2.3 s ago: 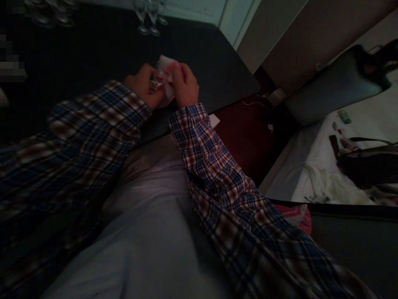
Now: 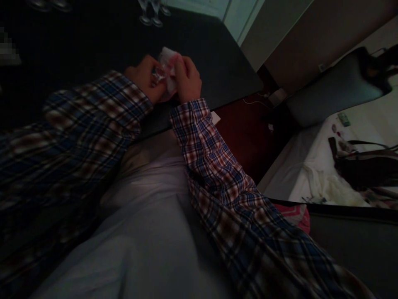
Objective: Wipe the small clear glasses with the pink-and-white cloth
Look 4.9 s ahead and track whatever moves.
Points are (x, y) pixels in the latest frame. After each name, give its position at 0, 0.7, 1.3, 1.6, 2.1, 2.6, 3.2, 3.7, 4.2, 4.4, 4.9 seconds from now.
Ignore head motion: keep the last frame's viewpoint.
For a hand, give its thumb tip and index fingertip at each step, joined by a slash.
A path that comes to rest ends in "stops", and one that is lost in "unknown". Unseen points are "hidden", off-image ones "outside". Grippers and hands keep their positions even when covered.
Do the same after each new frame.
small clear stemmed glass: (161, 76) (161, 76) (161, 76) (161, 77) (160, 77) (160, 79) (159, 81) (155, 75) stops
pink-and-white cloth: (170, 67) (170, 68) (170, 68) (169, 69) (169, 70) (168, 71) (170, 74) (166, 72) (164, 77) stops
right hand: (177, 57)/(172, 65) (177, 57)/(173, 64) (177, 57)/(172, 65) (176, 57)/(172, 65) (176, 58)/(172, 65) (179, 56)/(173, 64) (177, 60)/(171, 65) (176, 60)/(169, 64) (174, 65)/(167, 70) (175, 64)/(168, 68) (174, 62)/(168, 68)

